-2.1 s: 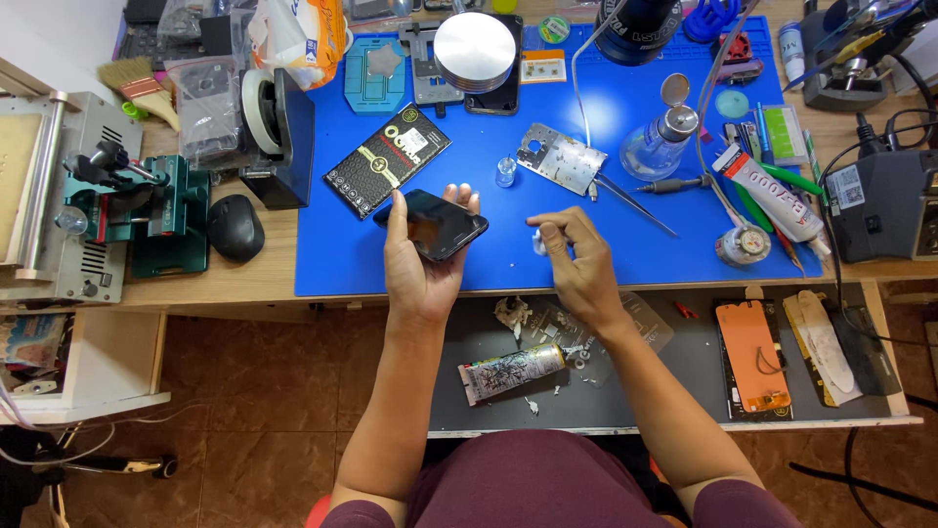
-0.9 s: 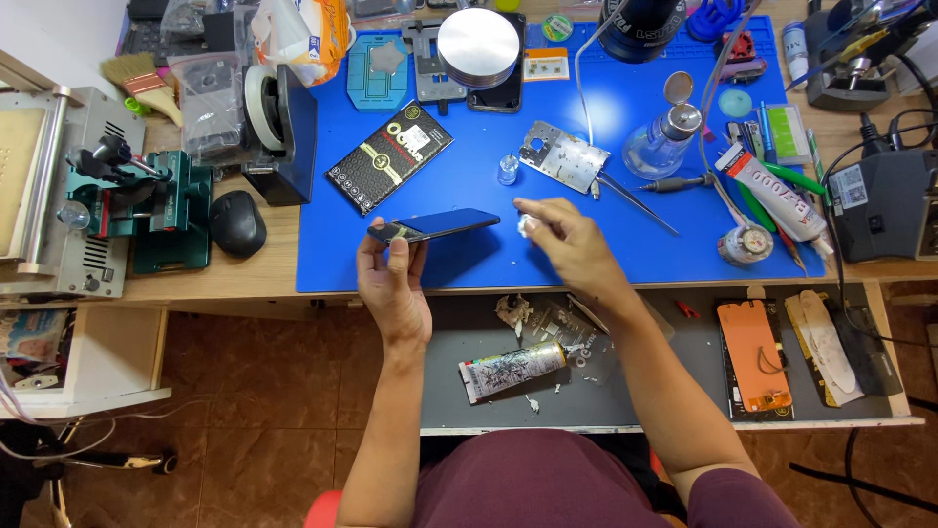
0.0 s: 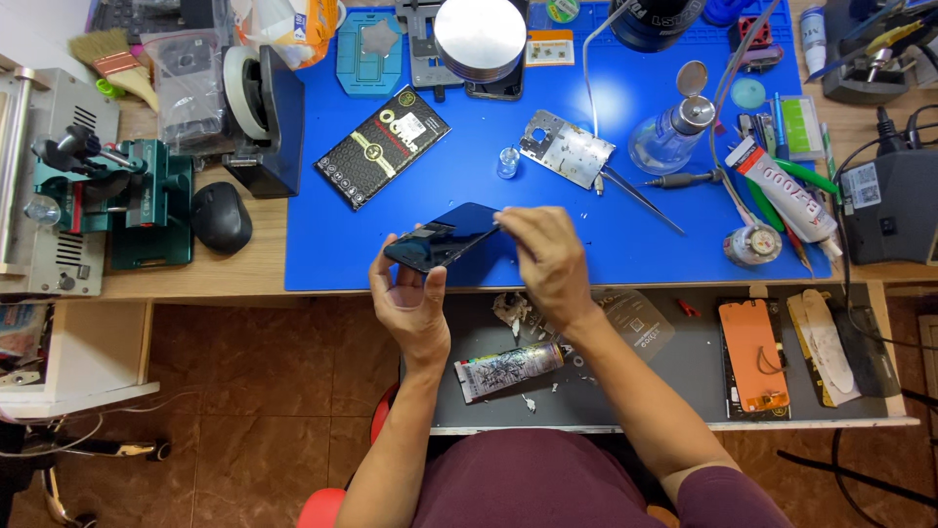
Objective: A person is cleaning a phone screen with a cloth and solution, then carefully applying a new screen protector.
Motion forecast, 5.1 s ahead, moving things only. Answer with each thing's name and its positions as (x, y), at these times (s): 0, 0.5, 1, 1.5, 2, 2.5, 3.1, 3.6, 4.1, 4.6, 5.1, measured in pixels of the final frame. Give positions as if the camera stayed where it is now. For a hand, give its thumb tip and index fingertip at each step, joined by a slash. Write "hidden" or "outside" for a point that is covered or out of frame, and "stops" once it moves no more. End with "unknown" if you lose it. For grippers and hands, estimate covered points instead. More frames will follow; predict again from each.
black smartphone: (443, 239) (447, 236) (442, 235) (480, 252) (481, 264) (474, 253) (470, 254) (474, 266) (483, 248) (442, 254) (473, 282)
crumpled white tissue wad: (498, 219) (455, 249) (547, 206) (539, 221) (539, 221) (539, 221) (539, 221) (539, 221) (539, 221) (539, 221) (498, 225)
left hand: (448, 273)/(391, 243) (451, 274)/(394, 242) (391, 270)/(381, 226) (412, 259)/(428, 213) (420, 275)/(421, 215) (413, 255)/(404, 214) (400, 244)/(408, 219) (396, 228)/(410, 259) (338, 212)/(356, 221) (404, 236)/(460, 210) (432, 258)/(489, 235)
right hand: (517, 236)/(499, 225) (477, 269)/(456, 256) (550, 211)/(556, 207) (530, 245)/(500, 237) (521, 258)/(495, 250) (530, 262)/(503, 244) (527, 267)/(503, 240) (535, 265)/(512, 244) (543, 264)/(526, 239) (531, 261)/(517, 259) (502, 246)/(499, 225)

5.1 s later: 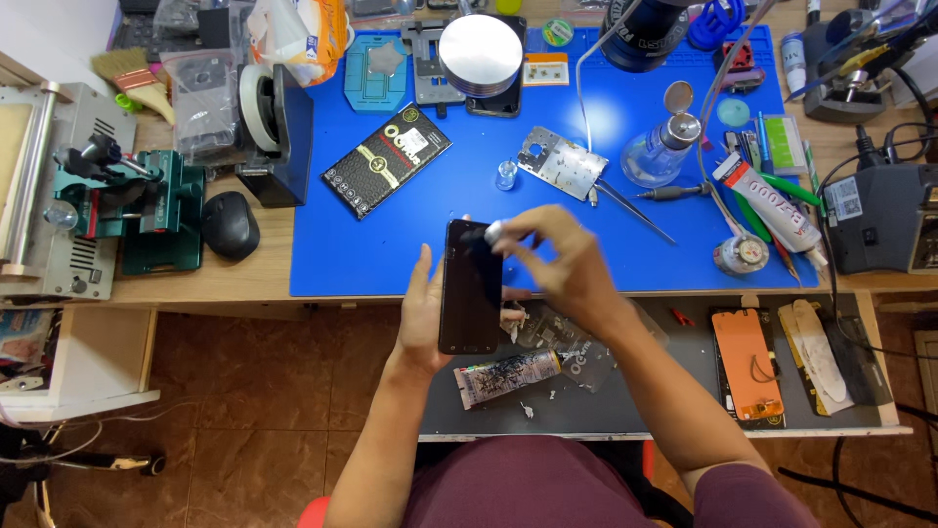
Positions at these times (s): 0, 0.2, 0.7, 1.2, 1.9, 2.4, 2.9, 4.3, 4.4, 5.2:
black smartphone: (471, 287) (478, 302) (477, 310) (476, 309) (444, 304) (471, 311) (469, 321) (471, 322) (473, 322) (485, 338)
crumpled white tissue wad: (494, 232) (478, 230) (468, 238) (461, 236) (557, 225) stops
left hand: (432, 264)/(486, 244) (434, 263)/(498, 256) (431, 263)/(504, 258) (444, 268)/(516, 282) (411, 264)/(477, 258) (435, 271)/(514, 282) (454, 286)/(504, 302) (456, 288)/(502, 292) (455, 287)/(503, 294) (467, 298)/(522, 316)
right hand: (498, 252)/(495, 232) (480, 244)/(486, 238) (469, 247)/(474, 242) (464, 246)/(466, 236) (558, 210)/(553, 204) (491, 275)/(495, 258) (491, 282)/(490, 253) (497, 268)/(491, 251) (502, 261)/(492, 253) (518, 229)/(515, 275)

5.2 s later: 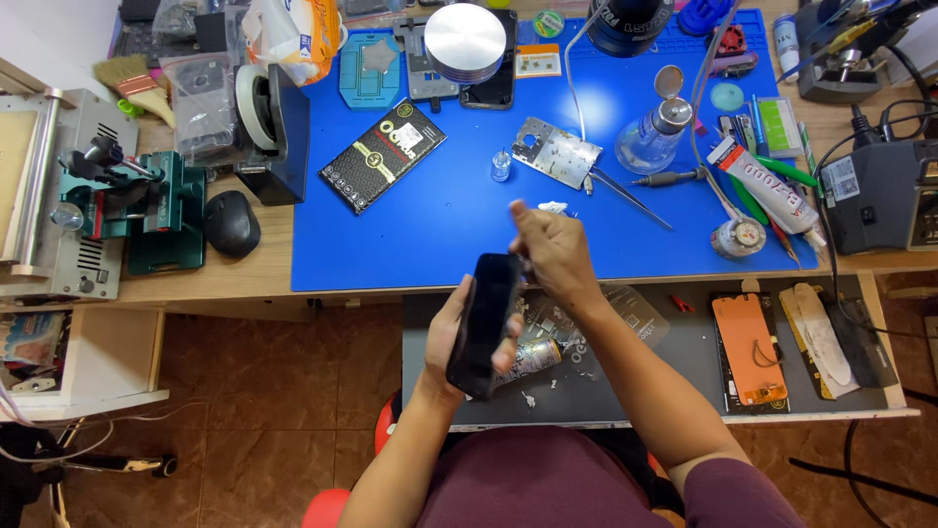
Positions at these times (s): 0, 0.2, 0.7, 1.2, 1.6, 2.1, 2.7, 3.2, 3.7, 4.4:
black smartphone: (484, 324) (473, 320) (412, 275) (466, 280) (468, 256) (470, 244) (480, 250) (423, 219) (472, 236) (486, 242)
yellow T-7000 glue tube: (525, 361) (525, 361) (513, 345) (581, 230) (576, 229) (572, 218) (577, 204) (612, 183) (618, 155) (585, 148)
small white glue cap: hidden hidden hidden (505, 230) (500, 216) (507, 205) (510, 206) (449, 170) hidden hidden
left hand: (465, 285)/(520, 300) (435, 280)/(509, 295) (358, 263)/(442, 239) (418, 257)/(503, 237) (414, 230)/(505, 210) (420, 211)/(504, 192) (439, 231)/(510, 203) (374, 203)/(433, 168) (462, 233)/(479, 224) (476, 244)/(488, 237)
right hand: (513, 213)/(512, 259) (538, 244)/(525, 229) (517, 375)/(516, 341) (611, 231)/(590, 220) (603, 240)/(591, 215) (603, 235)/(582, 222) (585, 198)/(552, 193) (609, 197)/(600, 177) (625, 159)/(604, 155) (568, 159)/(571, 139)

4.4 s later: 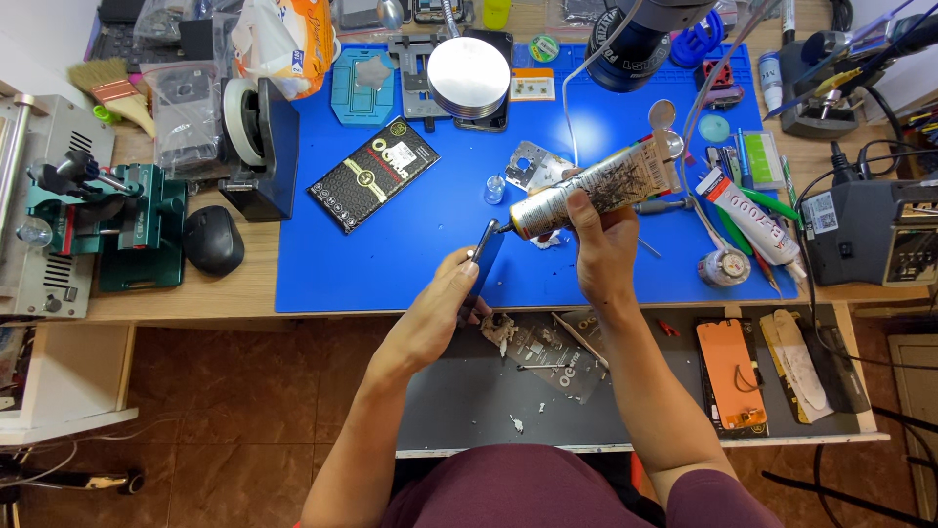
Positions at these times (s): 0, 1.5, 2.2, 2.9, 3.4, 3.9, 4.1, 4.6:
black smartphone: (481, 268) (479, 269) (477, 269) (478, 271) (479, 272) (479, 273) (479, 277) (471, 292)
right hand: (568, 193)/(570, 171) (558, 213)/(557, 193) (555, 206)/(565, 177) (552, 206)/(567, 174) (555, 201)/(569, 173) (558, 201)/(576, 169) (560, 199)/(579, 167) (561, 189)/(574, 159)

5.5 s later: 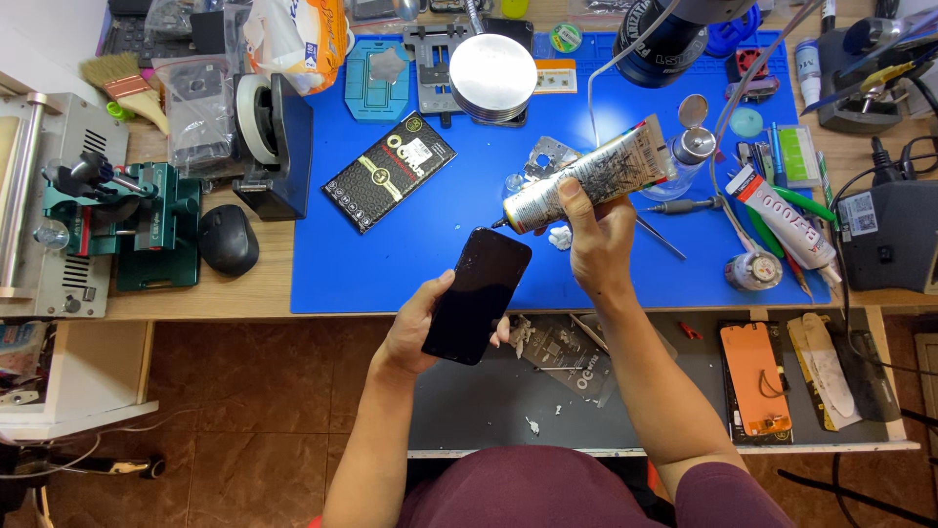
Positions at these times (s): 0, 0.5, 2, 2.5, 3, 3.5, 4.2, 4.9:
black smartphone: (476, 296) (471, 296) (459, 290) (459, 292) (455, 292) stops
yellow T-7000 glue tube: (588, 179) (590, 180) (604, 185) (606, 187) (610, 190) (602, 192) (599, 196) (614, 187)
left hand: (457, 278)/(503, 286) (456, 275)/(497, 280) (433, 259)/(486, 280) (428, 259)/(485, 278) (423, 255)/(475, 285) (425, 258)/(472, 286) (421, 267)/(481, 256) (417, 267)/(478, 250)
right hand: (561, 185)/(566, 166) (561, 187)/(568, 165) (578, 193)/(591, 170) (577, 197)/(596, 170) (583, 198)/(602, 171) (573, 199)/(590, 173) (566, 205)/(584, 180) (575, 189)/(590, 169)

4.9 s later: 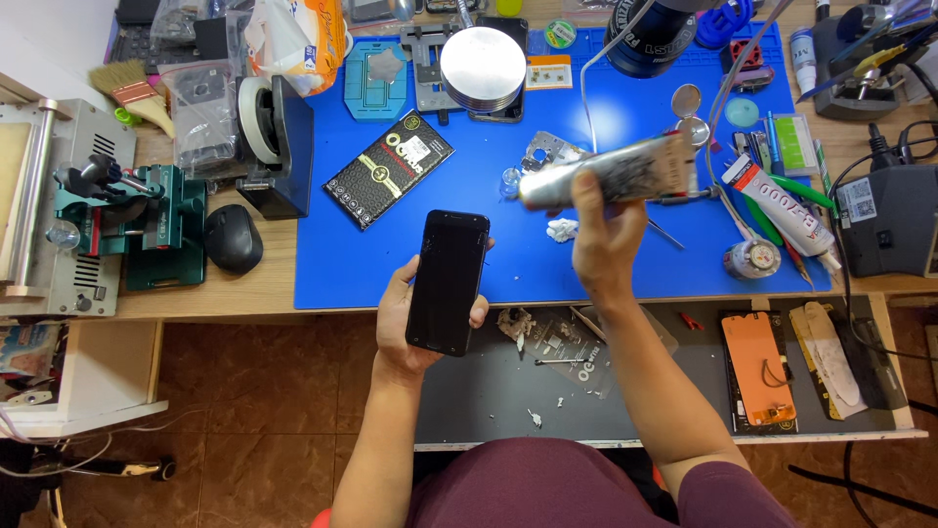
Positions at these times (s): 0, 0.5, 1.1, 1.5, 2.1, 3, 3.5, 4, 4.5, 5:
black smartphone: (447, 282) (426, 272) (439, 283) (437, 283) (445, 287) (414, 273) (445, 284) (463, 275) (397, 269) (428, 273)
crumpled white tissue wad: (561, 229) (561, 229) (561, 229) (561, 229) (561, 229) (561, 229) (565, 232) (516, 241) (468, 249) (468, 249)
yellow T-7000 glue tube: (605, 176) (589, 244) (572, 256) (574, 256) (576, 259) (507, 352) (509, 366) stops
small clear bottle: (510, 183) (510, 183) (510, 183) (510, 183) (510, 183) (510, 183) (510, 183) (510, 183) (493, 227) (494, 237)
small white glue cap: hidden (460, 239) (476, 253) (475, 253) hidden hidden hidden hidden hidden hidden
left hand: (415, 260)/(475, 243) (400, 261)/(450, 223) (408, 271)/(461, 227) (406, 271)/(456, 229) (402, 271)/(464, 263) (378, 264)/(430, 242) (419, 272)/(476, 256) (426, 260)/(491, 247) (362, 264)/(409, 233) (391, 263)/(440, 241)
right hand: (567, 179)/(583, 160) (571, 255)/(571, 240) (556, 267)/(550, 254) (556, 267)/(552, 254) (553, 268)/(554, 251) (519, 391)/(521, 346) (555, 246)/(572, 212) (525, 208)/(531, 177) (504, 239)/(487, 212) (510, 246)/(498, 232)

